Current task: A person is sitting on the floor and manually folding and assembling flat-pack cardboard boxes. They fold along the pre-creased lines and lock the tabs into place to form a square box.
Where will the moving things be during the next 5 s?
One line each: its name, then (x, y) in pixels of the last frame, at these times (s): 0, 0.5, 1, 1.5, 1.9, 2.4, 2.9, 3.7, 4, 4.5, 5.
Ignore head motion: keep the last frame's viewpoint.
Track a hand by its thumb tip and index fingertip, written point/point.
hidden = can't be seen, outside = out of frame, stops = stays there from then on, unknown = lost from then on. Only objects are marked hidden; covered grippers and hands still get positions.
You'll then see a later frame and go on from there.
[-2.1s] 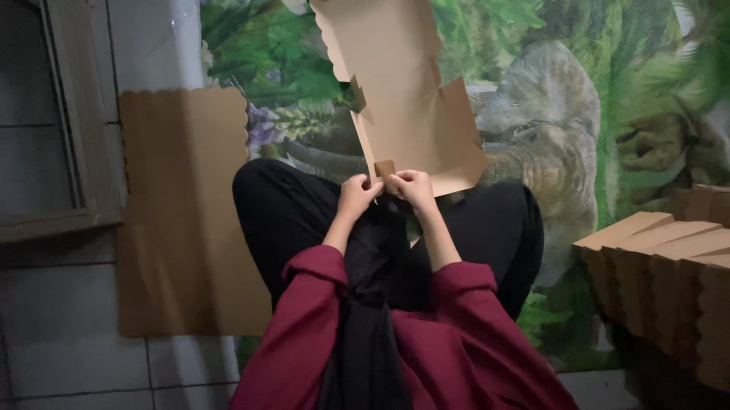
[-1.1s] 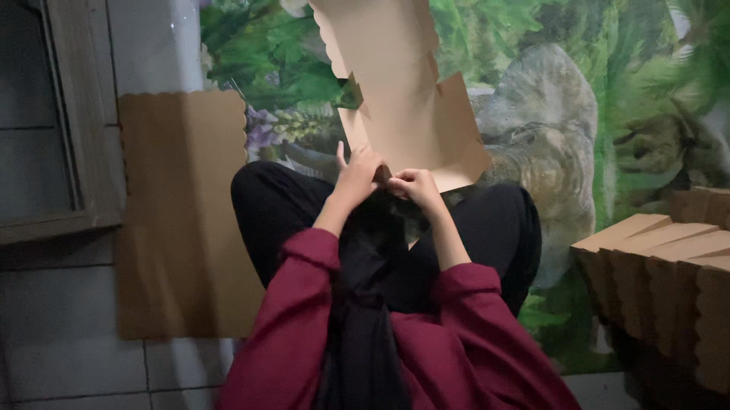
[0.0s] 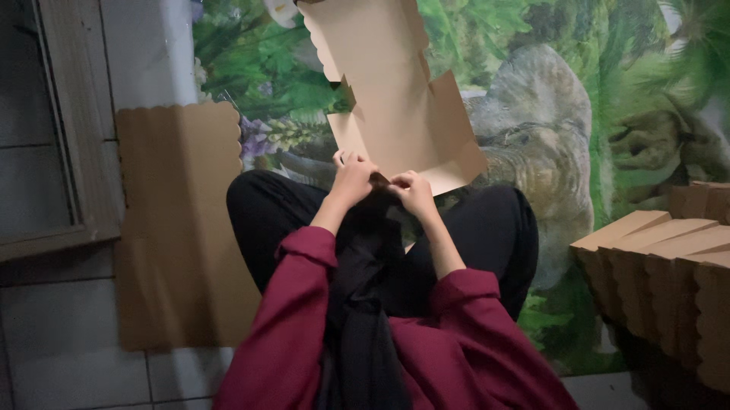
brown scalloped cardboard box: (389, 93) (389, 93) (388, 91) (384, 91) (380, 92) (375, 94) (373, 94) (375, 94) (373, 93) (373, 89) (376, 86)
left hand: (368, 182)/(376, 176) (365, 182)/(374, 179) (359, 176)/(331, 152) (359, 184)/(361, 182) (370, 180)/(366, 181) (370, 184)/(365, 183) (372, 186)/(368, 185) (376, 186)/(373, 186) (366, 177)/(352, 186) (356, 174)/(351, 179) (357, 184)/(353, 185)
right hand: (389, 189)/(389, 183) (386, 190)/(386, 182) (385, 187)/(383, 177) (388, 182)/(387, 171) (381, 179)/(379, 171) (379, 185)/(375, 175) (381, 183)/(377, 179) (374, 185)/(378, 180) (366, 185)/(370, 177) (366, 186)/(377, 176) (360, 188)/(360, 180)

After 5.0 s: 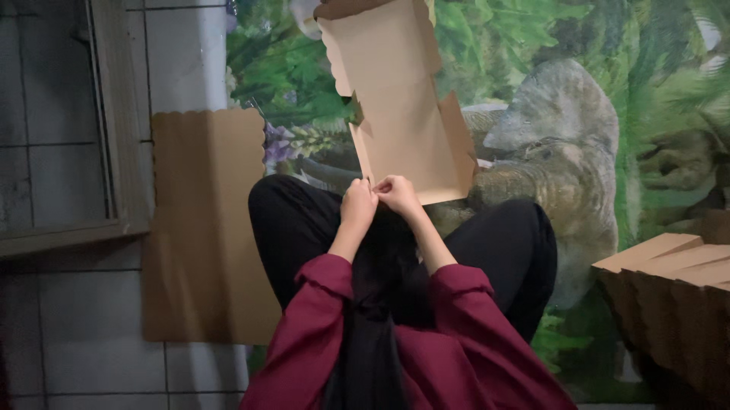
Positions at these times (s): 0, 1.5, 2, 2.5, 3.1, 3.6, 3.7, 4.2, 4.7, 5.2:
brown scalloped cardboard box: (395, 97) (412, 101) (414, 104) (419, 108) (414, 113) (412, 108) stops
left hand: (372, 192)/(367, 193) (368, 190)/(368, 188) (367, 186)/(362, 189) (352, 181)/(350, 183) (431, 219)/(429, 217) (421, 198)/(416, 199) (419, 201)/(413, 201) (416, 202)/(416, 203) (427, 199)/(428, 203) (429, 197)/(428, 203)
right hand: (375, 196)/(375, 188) (370, 192)/(373, 186) (406, 181)/(401, 175) (469, 187)/(472, 182) (449, 206)/(452, 196) (440, 200)/(446, 195) (435, 202)/(444, 195) (435, 199)/(446, 192) stops

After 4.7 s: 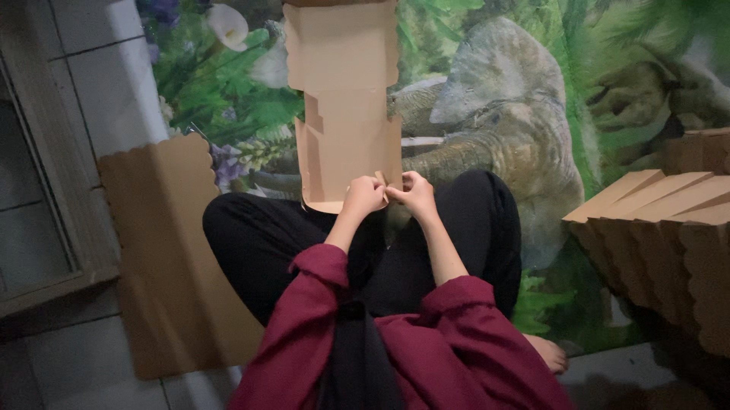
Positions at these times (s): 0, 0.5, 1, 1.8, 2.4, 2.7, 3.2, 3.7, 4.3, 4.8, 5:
brown scalloped cardboard box: (346, 101) (344, 101) (345, 99) (345, 98) (348, 96) (350, 97) (337, 102) (336, 102) (330, 102) (318, 117) (319, 116)
left hand: (384, 189)/(386, 192) (384, 187)/(385, 192) (378, 185)/(380, 193) (383, 190)/(380, 189) (376, 190)/(374, 184) (376, 192)/(374, 187) (389, 183)/(385, 178) (396, 177)/(393, 177) stops
right hand: (384, 189)/(397, 176) (387, 190)/(397, 175) (385, 185)/(392, 180) (381, 190)/(394, 181) (379, 191)/(393, 180) (378, 192)/(392, 183) (392, 179)/(413, 170) (397, 176)/(406, 180) (403, 185)/(412, 184) (400, 175)/(412, 165) (398, 172)/(406, 171)

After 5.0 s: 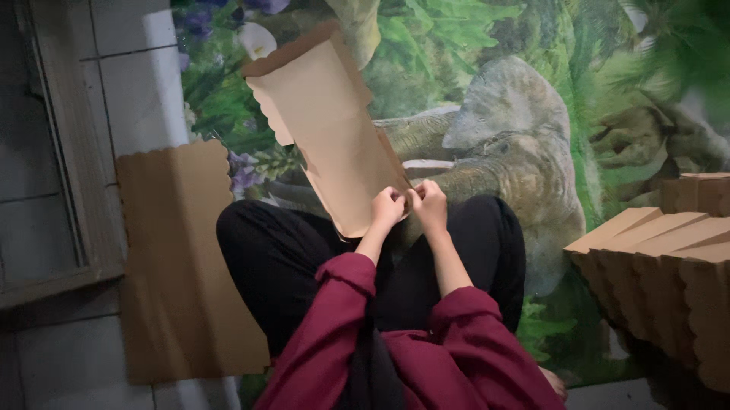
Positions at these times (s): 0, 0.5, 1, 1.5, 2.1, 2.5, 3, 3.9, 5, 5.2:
brown scalloped cardboard box: (336, 134) (335, 136) (345, 138) (360, 132) (360, 126) (363, 123) (361, 119) (367, 134) (364, 126) (364, 126)
left hand: (403, 197)/(401, 196) (402, 199)/(398, 193) (348, 218)/(314, 205) (332, 216)/(328, 204) (338, 195)/(317, 183) (326, 161)/(320, 157) (313, 161)/(306, 154) (325, 155)/(319, 155) (320, 128)/(312, 131) (321, 131)/(318, 129)
right hand: (409, 193)/(417, 192) (411, 199)/(417, 195) (411, 206)/(422, 211) (413, 208)/(422, 213) (407, 191)/(430, 194) (329, 124)/(336, 119) (330, 126)/(329, 118) (326, 156)/(323, 143) (334, 141)/(322, 135) (331, 149)/(319, 134)

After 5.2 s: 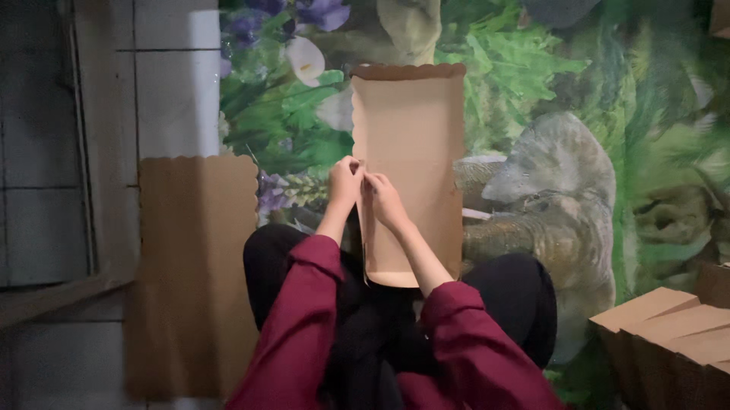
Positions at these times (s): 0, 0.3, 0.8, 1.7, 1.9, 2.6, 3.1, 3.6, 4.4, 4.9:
brown scalloped cardboard box: (409, 172) (408, 172) (409, 169) (410, 169) (409, 167) (409, 168) (411, 171) (411, 169) (414, 169) (424, 172)
left hand: (363, 168)/(359, 165) (355, 166)/(356, 162) (354, 167)/(357, 167) (357, 171)/(354, 172) (358, 171)/(354, 171) (357, 174)/(354, 171) (359, 173)/(356, 172) (360, 173)/(357, 171) (376, 200)/(366, 194) (358, 202)/(358, 199)
right hand: (372, 192)/(363, 175) (368, 188)/(359, 169) (367, 185)/(359, 171) (365, 166)/(367, 165) (364, 170)/(364, 163) (363, 169)/(359, 166) (362, 173)/(361, 164) (368, 165)/(365, 160) (372, 167)/(377, 157) (392, 176)/(389, 166)

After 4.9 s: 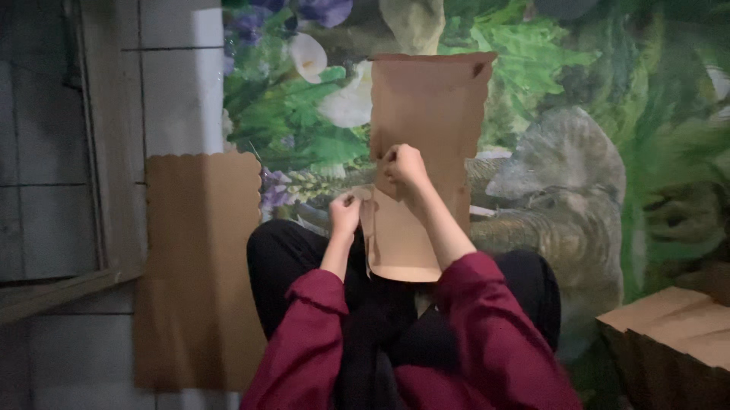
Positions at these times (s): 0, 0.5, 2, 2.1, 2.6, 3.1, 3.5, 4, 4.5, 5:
brown scalloped cardboard box: (423, 169) (424, 181) (426, 192) (424, 192) (425, 189) (419, 186) (423, 180) (428, 178) (422, 175) (421, 180)
left hand: (358, 199)/(358, 195) (370, 193)/(364, 189) (372, 210)/(368, 208) (366, 212)/(365, 208) (365, 201)/(360, 209) (367, 205)/(363, 207) (369, 197)/(365, 194) (382, 200)/(367, 198) (370, 193)/(364, 200) (370, 189)/(370, 196)
right hand: (390, 172)/(387, 162) (382, 196)/(383, 191) (372, 208)/(375, 202) (370, 210)/(372, 202) (377, 209)/(375, 206) (374, 207)/(375, 204) (380, 198)/(382, 199) (387, 197)/(389, 203) (381, 196)/(377, 197) (418, 208)/(415, 205)

